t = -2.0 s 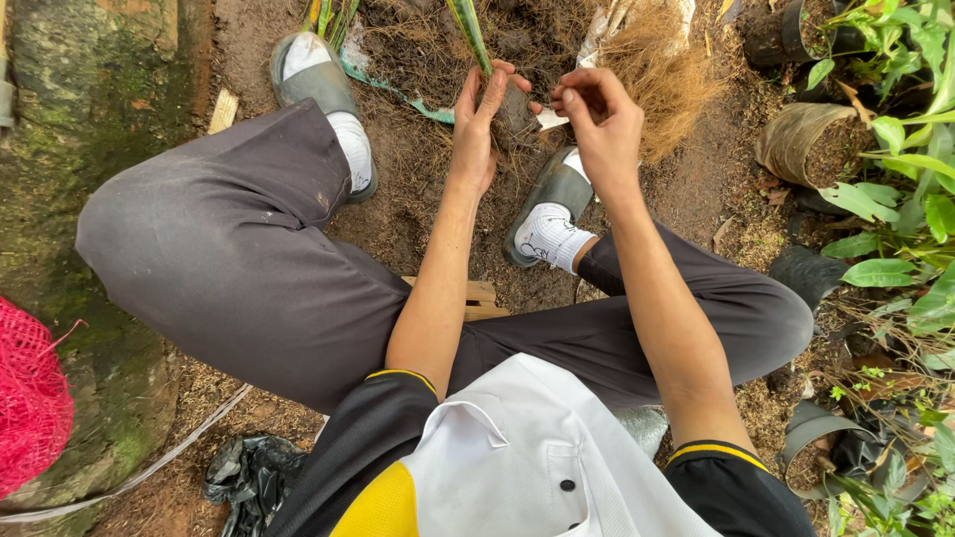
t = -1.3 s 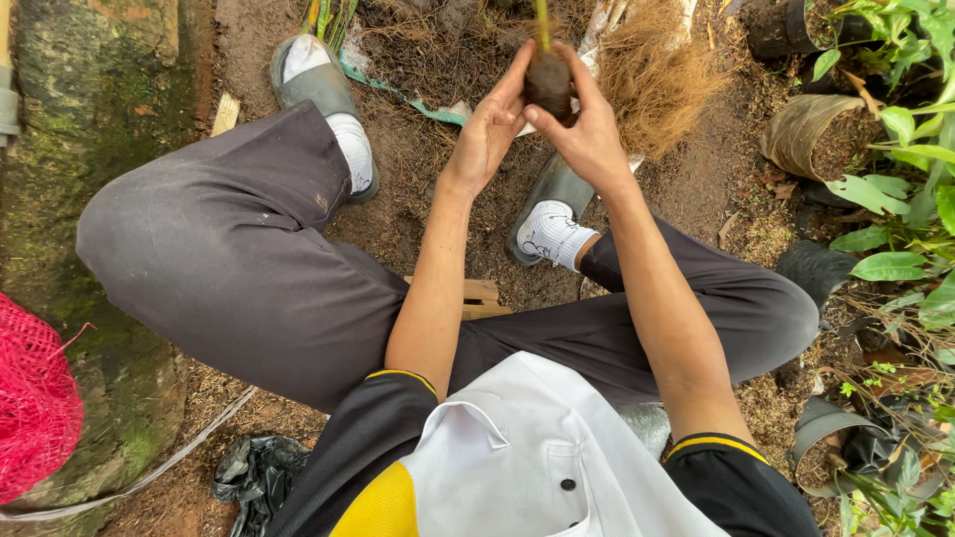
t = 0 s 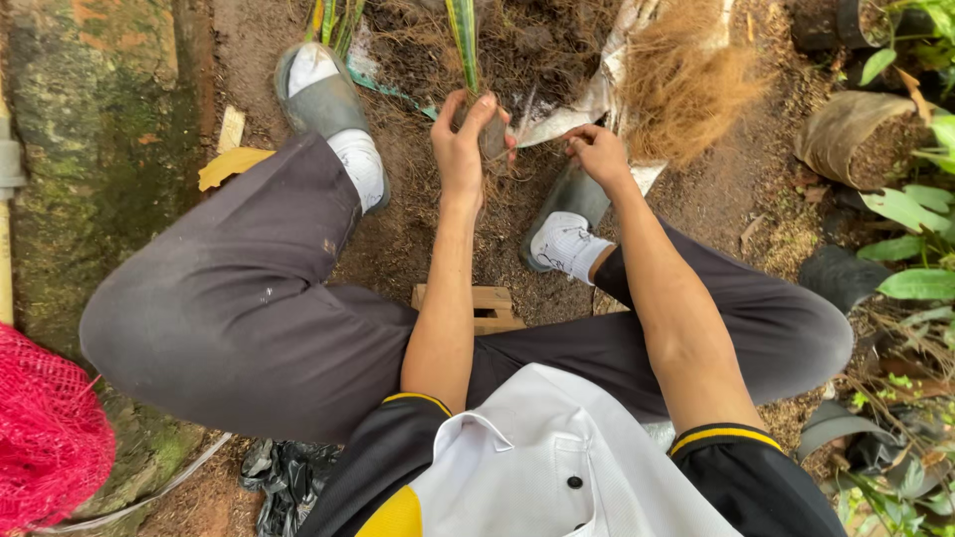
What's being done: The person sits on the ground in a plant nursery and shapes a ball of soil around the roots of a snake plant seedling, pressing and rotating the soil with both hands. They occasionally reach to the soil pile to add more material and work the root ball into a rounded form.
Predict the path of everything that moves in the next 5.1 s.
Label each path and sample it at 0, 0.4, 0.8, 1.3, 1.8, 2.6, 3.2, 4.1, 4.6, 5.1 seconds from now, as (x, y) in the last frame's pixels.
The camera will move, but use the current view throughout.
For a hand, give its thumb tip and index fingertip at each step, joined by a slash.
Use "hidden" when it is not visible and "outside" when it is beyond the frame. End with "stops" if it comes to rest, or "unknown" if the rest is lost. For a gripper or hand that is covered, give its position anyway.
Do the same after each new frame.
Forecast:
snake plant seedling with soil root ball: (483, 125) (476, 129) (482, 128) (487, 122) (492, 121) (523, 122) (518, 122) (573, 139) (564, 136) (574, 105)
left hand: (489, 100)/(491, 99) (482, 110)/(485, 108) (487, 110)/(491, 108) (492, 100)/(493, 99) (498, 98)/(499, 93) (497, 88)/(529, 79) (534, 100)/(527, 84) (545, 133)/(590, 91) (531, 124)/(542, 82) (551, 118)/(540, 89)
right hand: (565, 133)/(556, 130) (514, 51)/outside (530, 41)/(532, 22) (542, 38)/(557, 24) (551, 41)/(561, 22) (552, 140)/(554, 119) (561, 102)/(557, 88) (620, 76)/(585, 88) (614, 82)/(566, 98) (633, 78)/(587, 71)

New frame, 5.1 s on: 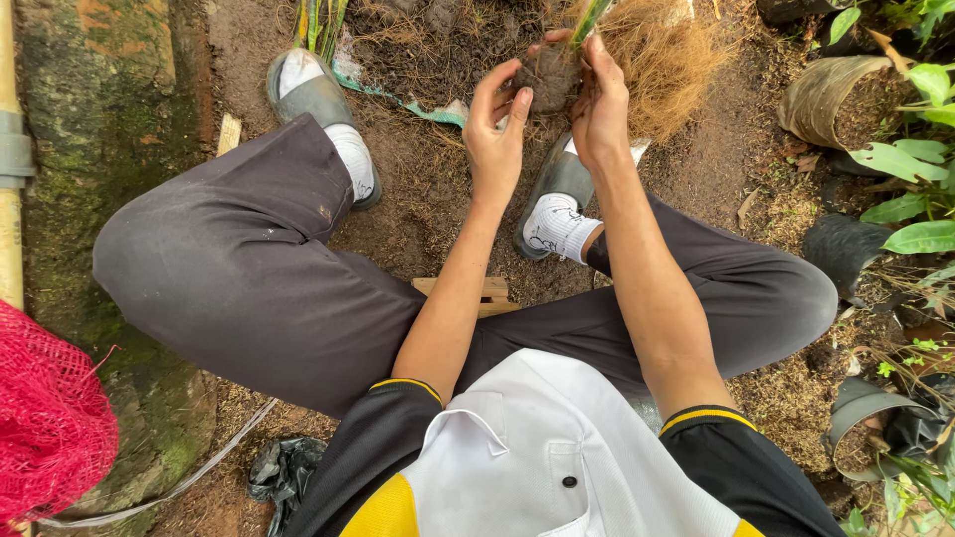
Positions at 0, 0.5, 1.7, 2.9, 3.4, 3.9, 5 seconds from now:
snake plant seedling with soil root ball: (551, 78) (583, 92) (570, 84) (575, 83) (573, 82) (563, 90) (555, 82)
left hand: (531, 94)/(519, 69) (560, 107)/(553, 79) (553, 107)/(541, 90) (556, 111)/(552, 93) (552, 106)/(554, 72) (556, 114)/(553, 92) (552, 104)/(530, 74)
right hand: (602, 41)/(559, 42) (635, 40)/(602, 57) (597, 36)/(566, 53) (594, 41)/(572, 56) (591, 38)/(567, 49) (570, 47)/(555, 66) (596, 37)/(550, 65)

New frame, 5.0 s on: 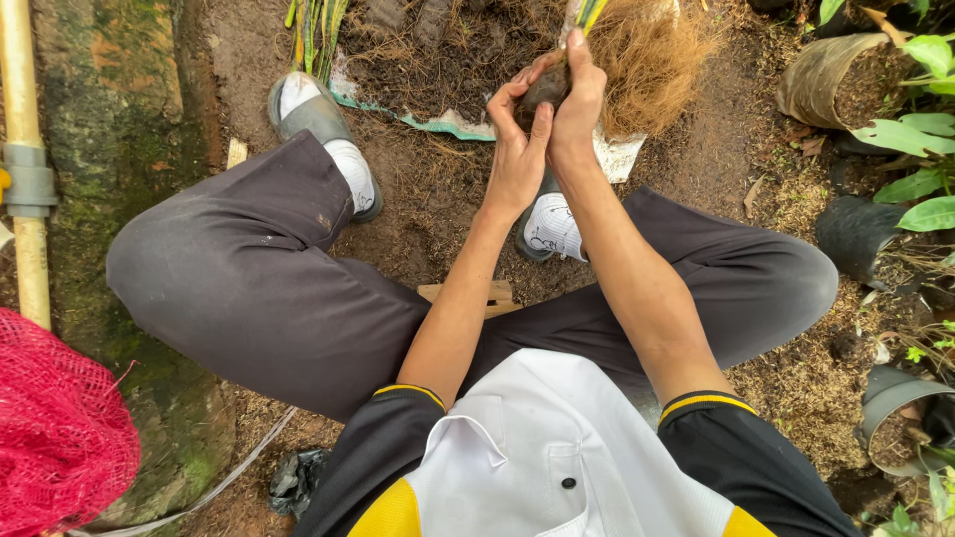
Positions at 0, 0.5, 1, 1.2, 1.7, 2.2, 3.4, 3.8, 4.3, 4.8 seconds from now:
snake plant seedling with soil root ball: (548, 87) (543, 80) (566, 82) (546, 70) (574, 83) (576, 85) (570, 87) (563, 75) (575, 86) (568, 86)
left hand: (545, 108)/(523, 82) (537, 102)/(514, 68) (577, 124)/(541, 77) (543, 105)/(513, 64) (564, 116)/(544, 83) (553, 111)/(539, 88) (539, 105)/(526, 91) (548, 107)/(528, 78) (553, 115)/(540, 90) (545, 110)/(530, 86)
right hand: (583, 39)/(541, 71) (578, 31)/(536, 41) (592, 28)/(565, 54) (591, 27)/(542, 28) (630, 27)/(588, 43) (641, 17)/(579, 52) (629, 19)/(587, 42) (627, 19)/(581, 22) (627, 36)/(590, 47) (613, 24)/(559, 41)

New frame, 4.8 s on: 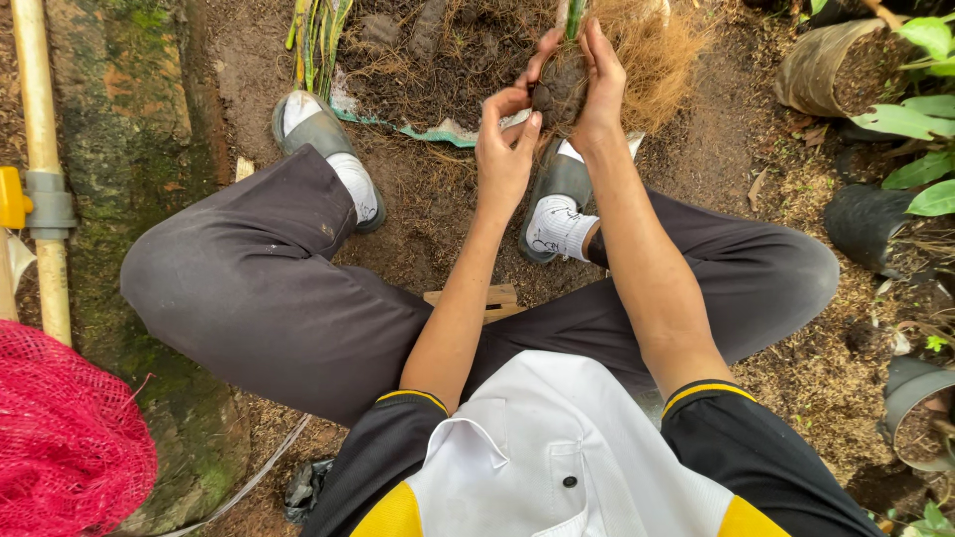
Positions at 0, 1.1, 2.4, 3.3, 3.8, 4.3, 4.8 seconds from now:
snake plant seedling with soil root ball: (560, 85) (461, 97) (424, 133) (458, 113) (449, 112) (502, 115) (546, 96)
left hand: (539, 110)/(522, 87) (485, 105)/(463, 80) (431, 109)/(432, 111) (439, 76)/(451, 71) (473, 96)/(437, 77) (465, 92)/(493, 60) (526, 116)/(522, 77)
right hand: (599, 21)/(547, 41) (534, 46)/(487, 60) (482, 38)/(493, 29) (477, 106)/(475, 95) (504, 133)/(508, 107) (510, 95)/(515, 58) (543, 74)/(540, 63)

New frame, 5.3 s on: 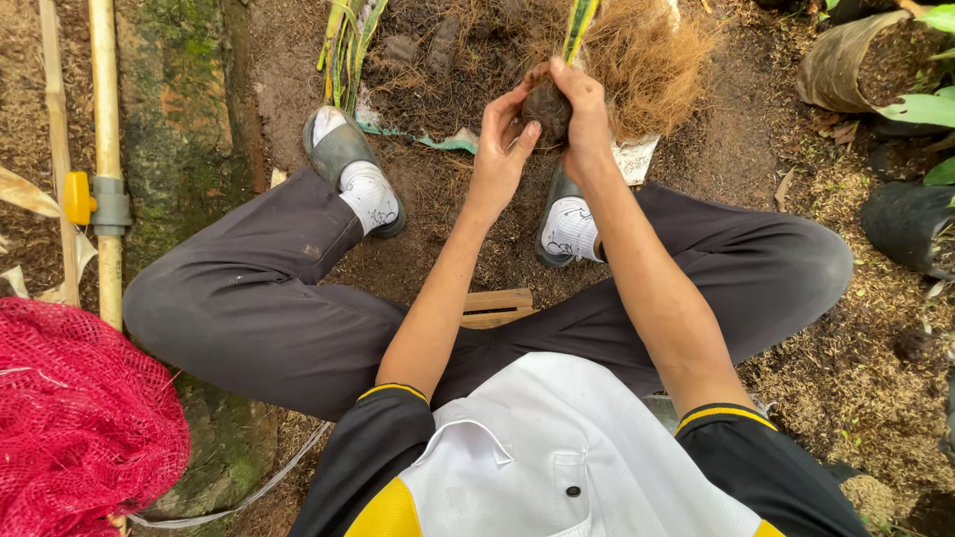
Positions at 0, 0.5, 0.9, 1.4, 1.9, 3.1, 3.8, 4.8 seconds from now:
snake plant seedling with soil root ball: (548, 106) (551, 101) (580, 104) (586, 102) (585, 103) (482, 105) (445, 126) (447, 126)
left hand: (539, 124)/(523, 91) (545, 129)/(528, 94) (562, 141)/(539, 110) (542, 127)/(534, 118) (551, 133)/(546, 113) (511, 117)/(466, 86) (444, 114)/(432, 101) (438, 119)/(437, 110)
right hand: (559, 63)/(539, 77) (577, 65)/(547, 60) (596, 58)/(592, 72) (609, 62)/(585, 77) (623, 75)/(591, 73) (540, 69)/(519, 53) (522, 143)/(504, 139) (503, 67)/(503, 59)

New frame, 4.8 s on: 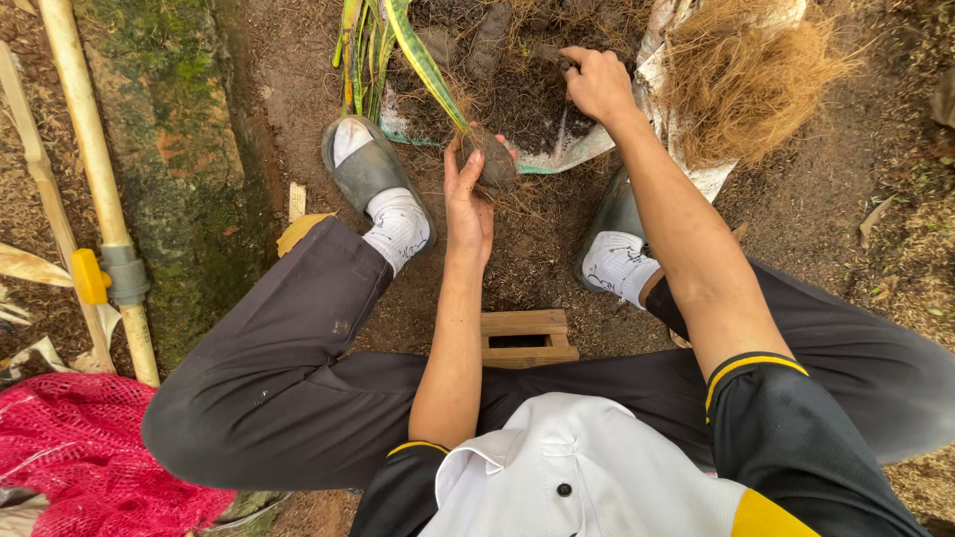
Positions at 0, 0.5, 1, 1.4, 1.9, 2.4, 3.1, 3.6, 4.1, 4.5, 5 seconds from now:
snake plant seedling with soil root ball: (486, 157) (500, 142) (529, 141) (516, 138) (537, 140) (560, 143) (569, 155) (583, 151) (588, 155) (579, 171) (564, 215)
left hand: (478, 154)/(475, 130) (494, 141)/(484, 110) (503, 132)/(510, 104) (553, 141)/(517, 107) (579, 157)/(523, 105) (593, 166)/(560, 98) (564, 153)/(562, 105) (562, 165)/(558, 94) (579, 176)/(565, 98) (590, 206)/(571, 105) (527, 198)/(569, 179)
right hand: (558, 62)/(558, 46) (577, 94)/(573, 69) (570, 148)/(545, 122) (647, 148)/(629, 122) (772, 181)/(773, 138) (745, 195)/(745, 151) (738, 195)/(741, 151) (739, 196)/(736, 154) (737, 195)/(738, 151) (737, 197)/(737, 154) (734, 201)/(730, 159)

